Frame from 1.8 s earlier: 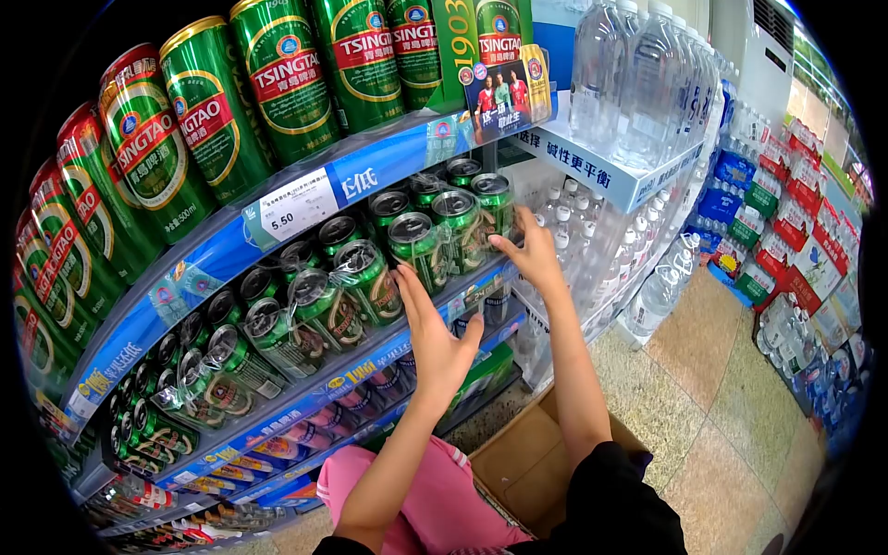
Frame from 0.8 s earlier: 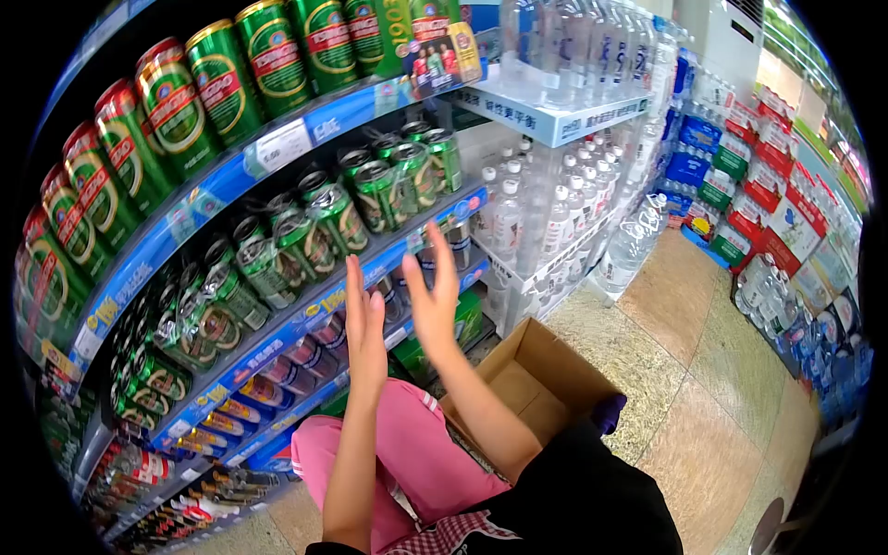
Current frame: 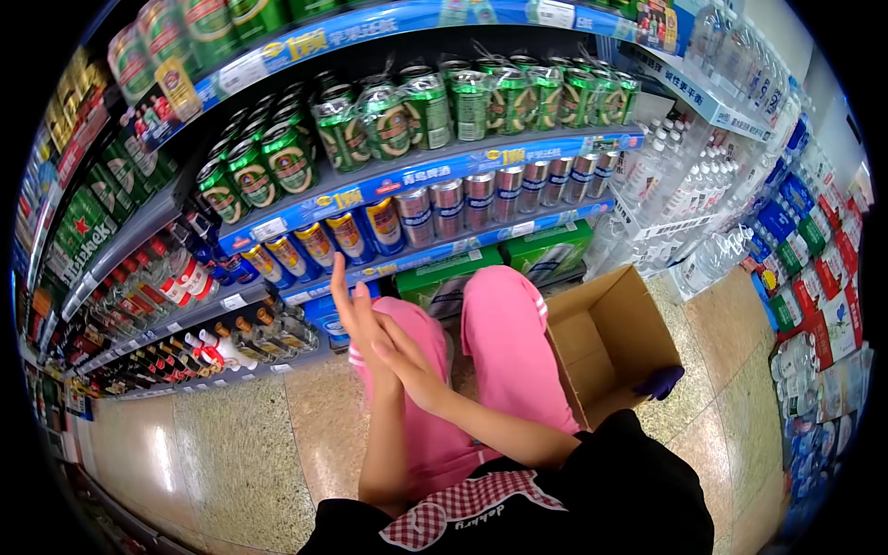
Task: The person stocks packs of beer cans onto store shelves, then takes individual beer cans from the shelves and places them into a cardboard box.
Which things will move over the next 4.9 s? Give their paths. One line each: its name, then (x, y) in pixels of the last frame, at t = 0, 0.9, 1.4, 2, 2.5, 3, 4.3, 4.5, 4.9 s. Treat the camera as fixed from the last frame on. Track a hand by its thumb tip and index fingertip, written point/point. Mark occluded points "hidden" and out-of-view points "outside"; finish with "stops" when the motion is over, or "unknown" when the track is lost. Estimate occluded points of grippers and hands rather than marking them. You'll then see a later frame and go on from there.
blue and gold beer can: (266, 266) (266, 266) (266, 266) (266, 266) (261, 268) (257, 269) (309, 342) (354, 339) (526, 310)
left hand: (358, 286)/(343, 257) (462, 285)/(431, 257) (384, 302)/(364, 281) (273, 275)/(248, 269) (273, 260)/(245, 243) (273, 261)/(240, 253) (338, 350)/(293, 322) (372, 349)/(331, 314) (520, 328)/(511, 282)
right hand: (372, 345)/(358, 313) (471, 300)/(448, 277) (425, 302)/(404, 278) (355, 349)/(350, 319) (351, 350)/(345, 322) (346, 354)/(339, 328) (317, 374)/(306, 304) (358, 368)/(341, 307) (517, 333)/(528, 277)

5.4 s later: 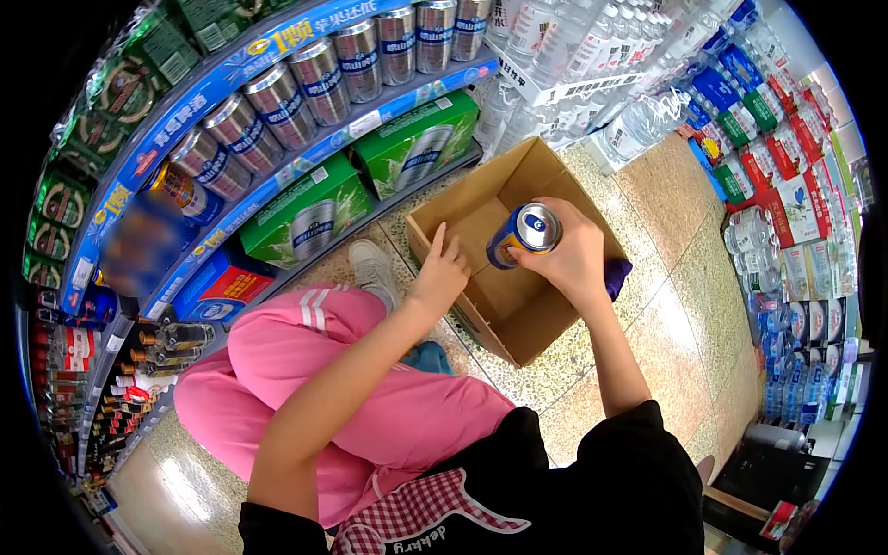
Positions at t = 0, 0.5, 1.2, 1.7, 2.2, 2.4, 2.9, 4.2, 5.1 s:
blue and gold beer can: (524, 234) (458, 256) (406, 289) stops
blue and gold beer can: (122, 280) (122, 280) (122, 280) (122, 280) (122, 280) (122, 280) (125, 276) (118, 330) (212, 296)
open cardboard box: (518, 253) (512, 258) (490, 264) (490, 266) stops
left hand: (448, 284)/(458, 267) (440, 319)/(439, 322) (428, 340)/(415, 324) (401, 318)/(392, 304) (269, 281)/(260, 260) (176, 284)/(171, 278) (133, 277)/(106, 280) (136, 334)/(97, 330) (239, 306)/(172, 258)
right hand: (516, 247)/(538, 207) (454, 268)/(463, 239) (406, 299)/(410, 276) (413, 296)/(414, 269) (276, 277)/(266, 242) (182, 318)/(168, 291) (131, 345)/(118, 329) (121, 373)/(86, 334) (224, 334)/(151, 283)

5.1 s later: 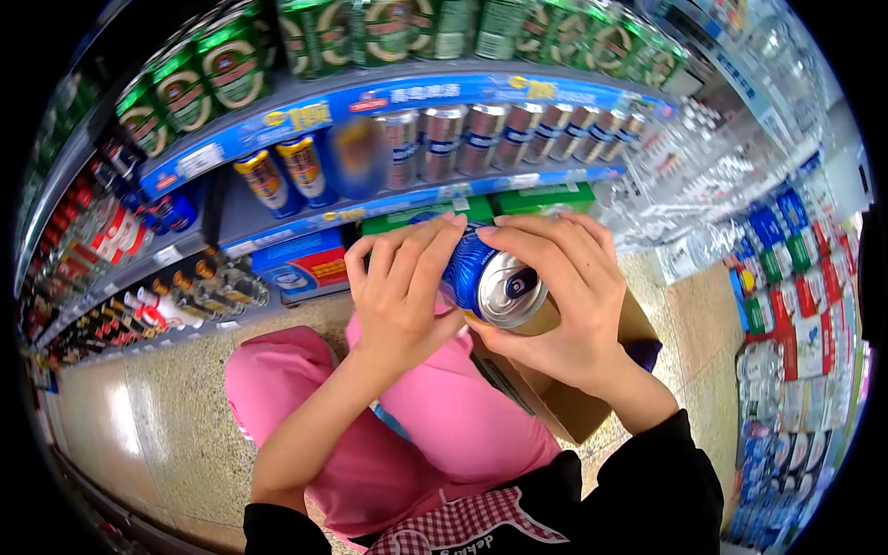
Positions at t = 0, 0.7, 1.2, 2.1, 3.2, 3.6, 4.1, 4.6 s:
blue and gold beer can: (488, 275) (551, 317) (515, 316) (513, 313) hidden hidden hidden hidden
blue and gold beer can: (268, 183) (268, 183) (268, 183) (268, 183) (268, 183) (268, 183) (270, 178) (258, 198)
left hand: (460, 293)/(457, 220) (541, 336)/(556, 303) (530, 330)/(539, 304) (532, 333)/(537, 308) (373, 229)/(361, 219) (268, 192)/(228, 184) (281, 174)/(241, 154) (277, 209)/(233, 189)
right hand: (489, 313)/(487, 236) (545, 334)/(552, 303) (507, 327)/(520, 307) (503, 322)/(518, 302) (392, 299)/(395, 260) (274, 285)/(266, 254) (272, 293)/(260, 264) (279, 274)/(273, 238)

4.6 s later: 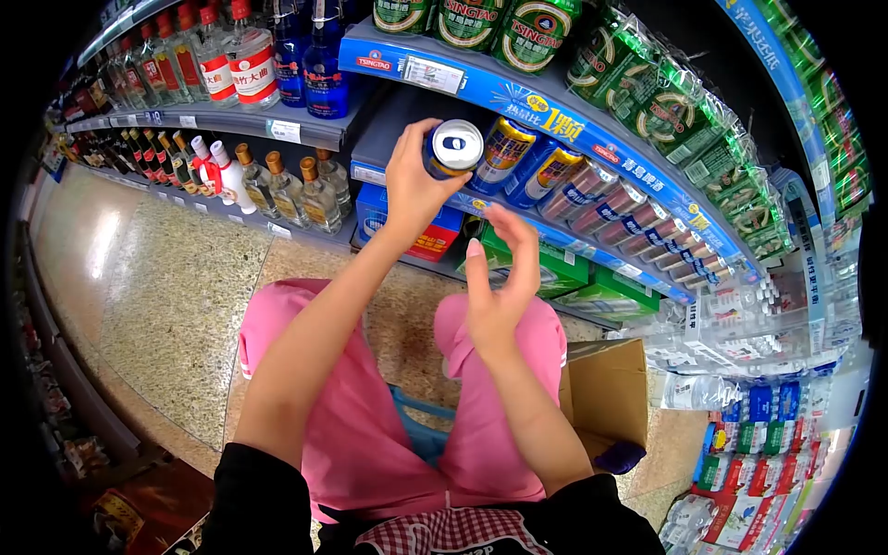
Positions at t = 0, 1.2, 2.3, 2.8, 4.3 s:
blue and gold beer can: (452, 150) (641, 338) (569, 372) (557, 361) (558, 361)
left hand: (465, 174)/(439, 125) (606, 340)/(658, 306) (604, 393)/(625, 369) stops
right hand: (471, 244)/(493, 210) (632, 351)/(675, 322) (565, 378)/(584, 367) (554, 368)/(570, 354) (555, 371)/(573, 355)

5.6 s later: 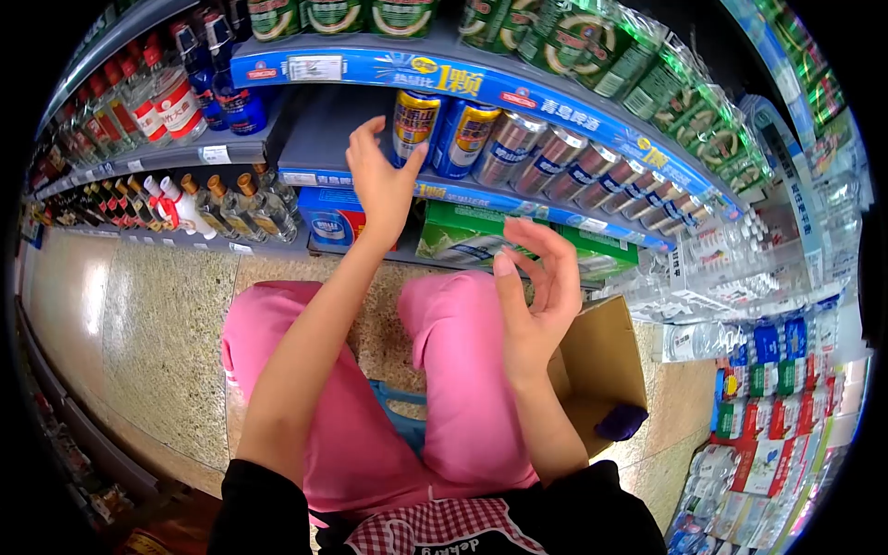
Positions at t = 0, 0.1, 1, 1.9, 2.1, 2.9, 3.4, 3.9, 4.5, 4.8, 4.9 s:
blue and gold beer can: (413, 129) (415, 126) (414, 150) (509, 209) (584, 266) (600, 366) (516, 384) (498, 379) (506, 381) (525, 383) (525, 383)
left hand: (422, 149)/(384, 123) (433, 140)/(390, 104) (432, 163)/(387, 127) (486, 222)/(508, 171) (554, 272)/(591, 227) (605, 338)/(623, 301) (598, 330)/(610, 298) (588, 326)/(604, 297) (593, 329)/(605, 300) (592, 333)/(603, 306) (591, 336)/(603, 308)
right hand: (494, 260)/(521, 224) (482, 263)/(507, 225) (417, 194)/(442, 124) (505, 247)/(536, 183) (575, 296)/(615, 233) (592, 382)/(612, 356) (514, 393)/(516, 368) (495, 392)/(497, 365) (504, 397)/(502, 368) (525, 389)/(531, 368) (535, 384)/(543, 366)

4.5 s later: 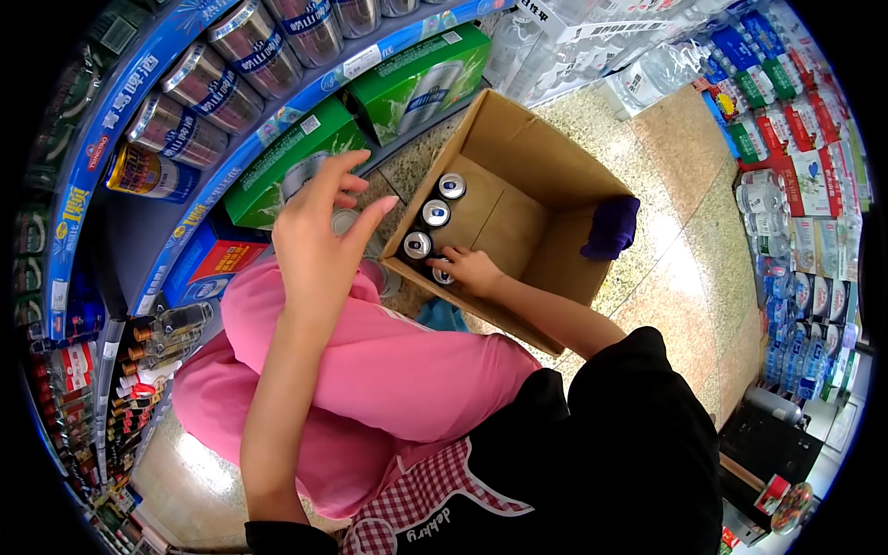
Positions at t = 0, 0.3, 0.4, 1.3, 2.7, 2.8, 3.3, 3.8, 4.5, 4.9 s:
blue and gold beer can: (151, 173) (151, 173) (151, 173) (152, 175) (150, 221) (152, 219) (140, 223) (292, 205) (483, 228) (463, 240)
left hand: (388, 203)/(363, 159) (387, 211)/(364, 170) (388, 217)/(364, 174) (155, 200)/(128, 206) (154, 234)/(114, 238) (156, 234)/(114, 238) (142, 255)/(86, 253) (282, 258)/(195, 192) (422, 248)/(405, 187) (427, 259)/(420, 221)
right hand: (458, 285)/(429, 262) (456, 274)/(440, 250) (452, 268)/(441, 246) (172, 315)/(146, 290) (145, 260)/(104, 242) (146, 259)/(107, 242) (132, 291)/(78, 260) (260, 290)/(167, 217) (484, 252)/(486, 205) (462, 259)/(464, 224)

